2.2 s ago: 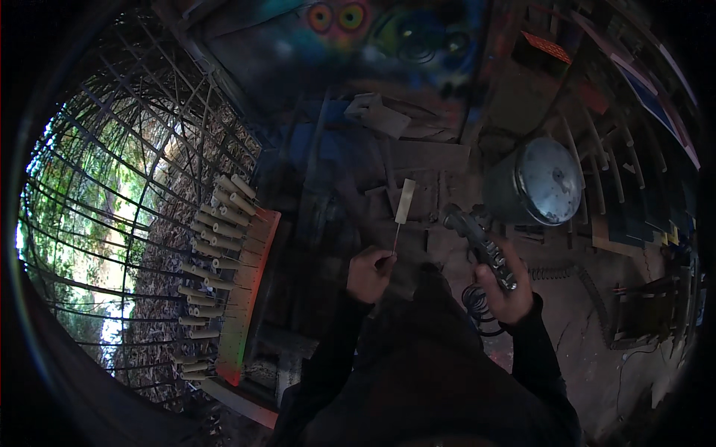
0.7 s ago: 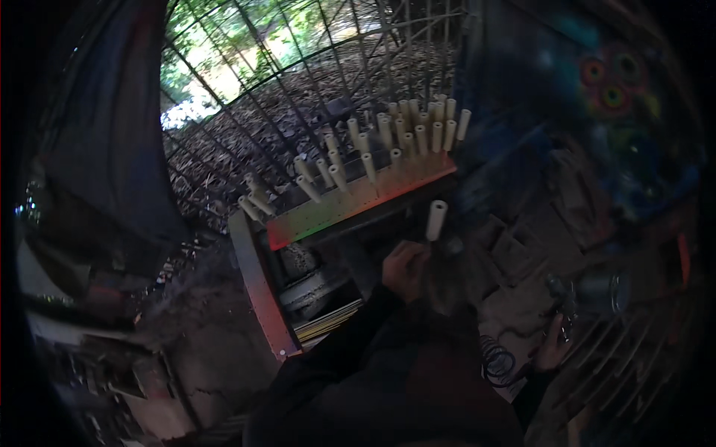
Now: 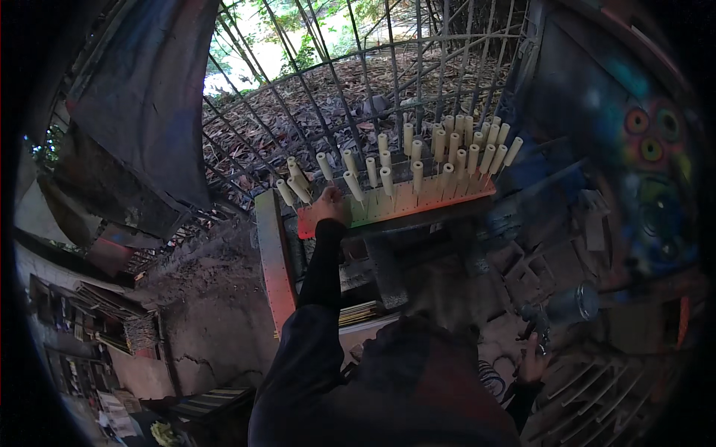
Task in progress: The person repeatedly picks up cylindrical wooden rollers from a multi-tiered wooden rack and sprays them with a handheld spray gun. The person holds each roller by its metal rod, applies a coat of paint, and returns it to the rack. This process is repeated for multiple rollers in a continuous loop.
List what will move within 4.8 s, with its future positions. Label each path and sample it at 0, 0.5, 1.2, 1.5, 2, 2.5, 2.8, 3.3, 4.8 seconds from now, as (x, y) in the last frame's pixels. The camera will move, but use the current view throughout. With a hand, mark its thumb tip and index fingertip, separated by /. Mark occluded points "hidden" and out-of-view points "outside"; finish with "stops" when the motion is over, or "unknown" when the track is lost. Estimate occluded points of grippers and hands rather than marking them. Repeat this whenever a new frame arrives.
metal spray gun with paint cup: (559, 313) (558, 309) (558, 302) (559, 302) (556, 302) (555, 303) (554, 306) (554, 306) (619, 369)
pale wooden roller on a rod: (324, 167) (320, 171) (324, 168) (328, 161) (324, 171) (323, 167) (341, 153) stops
pale wooden roller on a rod: (299, 190) (299, 190) (299, 190) (299, 190) (299, 190) (299, 190) (299, 190) (297, 191) (600, 282)
left hand: (341, 194)/(335, 191) (337, 196)/(333, 195) (340, 196)/(337, 195) (341, 193)/(338, 194) (336, 199)/(336, 195) (337, 195)/(335, 195) (321, 211)/(314, 213) (315, 212)/(313, 211) (544, 298)/(546, 293)
right hand: (536, 333)/(528, 334) (535, 332)/(527, 331) (533, 328)/(525, 331) (535, 326)/(526, 331) (531, 330)/(525, 332) (529, 330)/(522, 334) (530, 333)/(522, 335) (529, 334)/(521, 336) (581, 376)/(591, 366)

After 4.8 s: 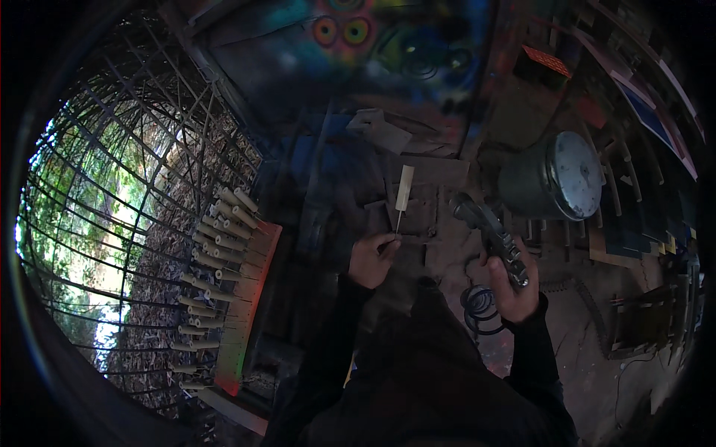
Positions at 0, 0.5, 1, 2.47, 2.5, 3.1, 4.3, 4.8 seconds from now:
metal spray gun with paint cup: (520, 207) (499, 212) (489, 222) (450, 214) (447, 214) (442, 211) (428, 215) (431, 213)
pale wooden roller on a rod: (404, 188) (401, 191) (402, 192) (214, 362) (212, 368) (212, 358) (210, 337) (210, 337)
pale wooden roller on a rod: (192, 386) (192, 386) (192, 386) (192, 386) (192, 386) (192, 386) (197, 383) (180, 399)
left hand: (396, 242)/(395, 236) (393, 244)/(391, 239) (392, 245)/(388, 241) (251, 359)/(249, 357) (247, 361)/(245, 360) (240, 356)/(238, 355) (227, 382)/(227, 384) (213, 388)/(215, 388)
right hand: (488, 265)/(490, 241) (474, 272)/(476, 248) (469, 286)/(471, 262) (444, 248)/(443, 249) (441, 247)/(440, 248) (439, 246)/(437, 247) (428, 249)/(431, 250) (429, 252)/(433, 258)

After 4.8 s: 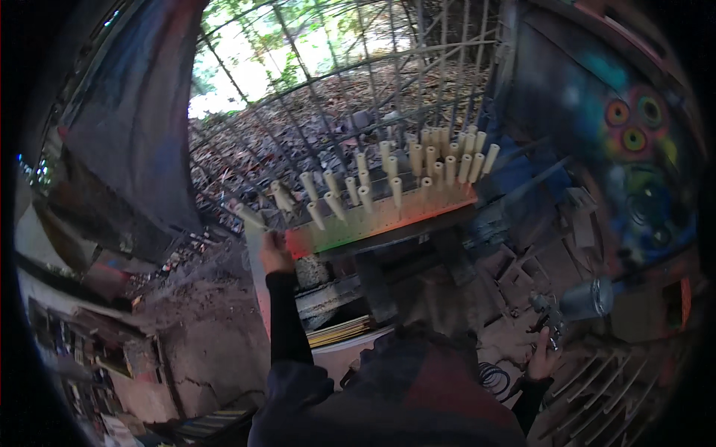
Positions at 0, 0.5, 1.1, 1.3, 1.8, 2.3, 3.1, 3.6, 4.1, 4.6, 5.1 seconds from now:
metal spray gun with paint cup: (571, 306) (610, 326) (609, 352) (627, 344) (629, 323) (631, 311) (635, 312) (624, 312) (580, 292) (557, 287) (541, 286)
pale wooden roller on a rod: (251, 216) (554, 254) (589, 280) (591, 278) (595, 258) (595, 248) (594, 248) (585, 243) (428, 228) (268, 229) (287, 212)
left hand: (281, 236)/(281, 237) (508, 288)/(508, 286) (539, 301)/(537, 294) (541, 298)/(539, 292) (547, 282)/(545, 276) (549, 273)/(547, 268) (551, 274)/(548, 268) (542, 270)/(539, 264) (433, 261)/(432, 258) (300, 239)/(297, 235) (308, 232)/(305, 232)
right hand: (545, 326)/(538, 333) (573, 349)/(570, 342) (569, 373)/(583, 359) (591, 361)/(603, 349) (595, 350)/(605, 335) (599, 340)/(608, 325) (601, 343)/(611, 327) (593, 350)/(599, 332) (561, 329)/(556, 323) (539, 325)/(534, 325) (521, 328)/(517, 326)

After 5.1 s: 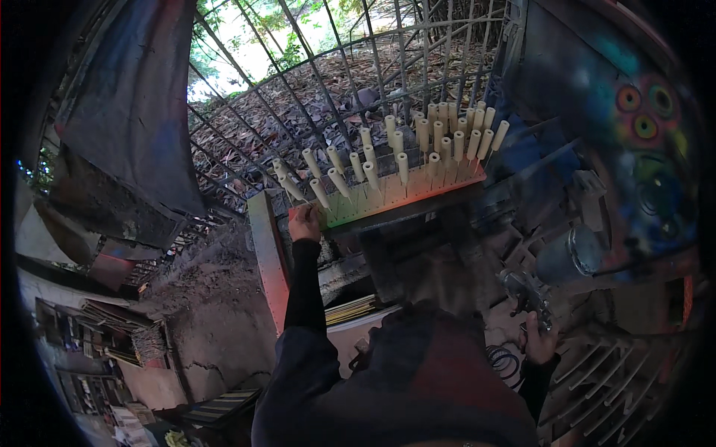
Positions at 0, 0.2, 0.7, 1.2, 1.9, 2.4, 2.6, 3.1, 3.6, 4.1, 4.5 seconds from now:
metal spray gun with paint cup: (552, 272) (546, 270) (535, 270) (536, 276) (537, 273) (549, 279) (566, 284) (632, 327) (624, 341) (633, 335) (634, 336)
pale wooden roller on a rod: (292, 188) (297, 188) (292, 190) (292, 196) (306, 183) stops
pale wooden roller on a rod: (284, 178) (284, 178) (284, 178) (284, 178) (285, 179) (237, 193) (331, 190) (587, 245) (606, 259) stops
left hand: (314, 209)/(311, 208) (316, 208)/(312, 208) (315, 208)/(313, 208) (317, 211)/(313, 213) (294, 204)/(289, 201) (278, 206)/(279, 204) (367, 219)/(370, 212) (532, 275)/(533, 268) (551, 283)/(550, 276) stops
right hand: (530, 315)/(525, 312) (526, 314)/(521, 312) (517, 316)/(512, 309) (518, 318)/(513, 313) (517, 319)/(513, 311) (527, 322)/(524, 315) (543, 321)/(540, 314) (594, 346)/(595, 336) (586, 361)/(596, 348) (596, 353)/(606, 340) (597, 352)/(608, 340)

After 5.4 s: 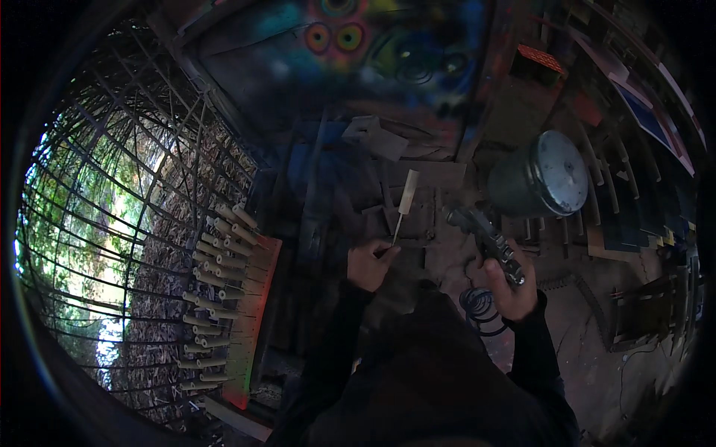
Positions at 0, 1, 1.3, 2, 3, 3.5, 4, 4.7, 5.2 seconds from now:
metal spray gun with paint cup: (511, 203) (459, 232) (422, 225) (393, 239) (401, 225) (401, 231) (401, 220) (447, 177) (492, 151)
pale wooden roller on a rod: (408, 192) (348, 244) (264, 370) (209, 405) (217, 387) stops
pale wooden roller on a rod: (189, 364) (189, 364) (189, 364) (189, 364) (189, 364) (199, 379) (195, 400) (306, 228) (389, 168)
left hand: (399, 250)/(389, 246) (360, 291)/(354, 291) (308, 354)/(306, 357) (240, 389)/(242, 390) (247, 385)/(249, 389) (232, 378)/(230, 379) (224, 389)/(222, 390) (338, 270)/(338, 263) (391, 228)/(392, 224)
right hand: (486, 264)/(486, 238) (455, 277)/(455, 280) (427, 269)/(430, 266) (410, 278)/(419, 281) (422, 274)/(425, 266) (418, 276)/(423, 271) (420, 268)/(417, 265) (447, 231)/(441, 230) (479, 207)/(474, 201)

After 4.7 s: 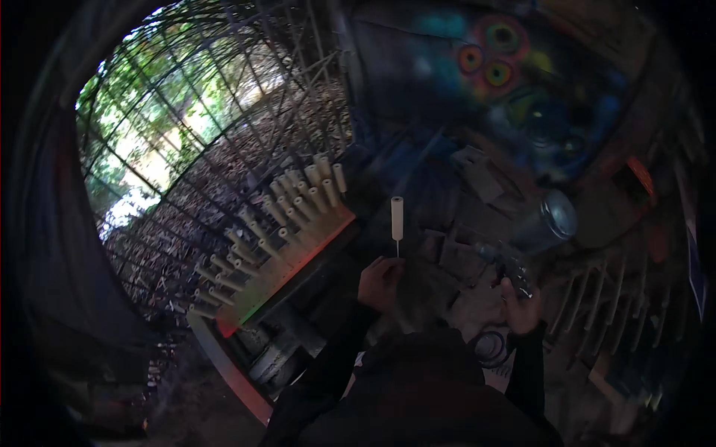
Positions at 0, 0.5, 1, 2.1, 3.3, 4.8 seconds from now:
metal spray gun with paint cup: (528, 239) (573, 237) (561, 233) (569, 231) (580, 238) (428, 259)
pale wooden roller on a rod: (397, 218) (494, 204) (497, 193) (498, 193) (502, 197) (183, 329)
left hand: (397, 267)/(400, 262) (457, 256)/(460, 254) (460, 249)/(462, 245) (460, 247)/(458, 244) (460, 247)/(456, 245) (219, 324)/(218, 323)
right hand: (505, 284)/(500, 280) (543, 277)/(540, 270) (532, 275)/(534, 259) (537, 271)/(541, 255) (543, 276)/(550, 258) (432, 300)/(436, 298)

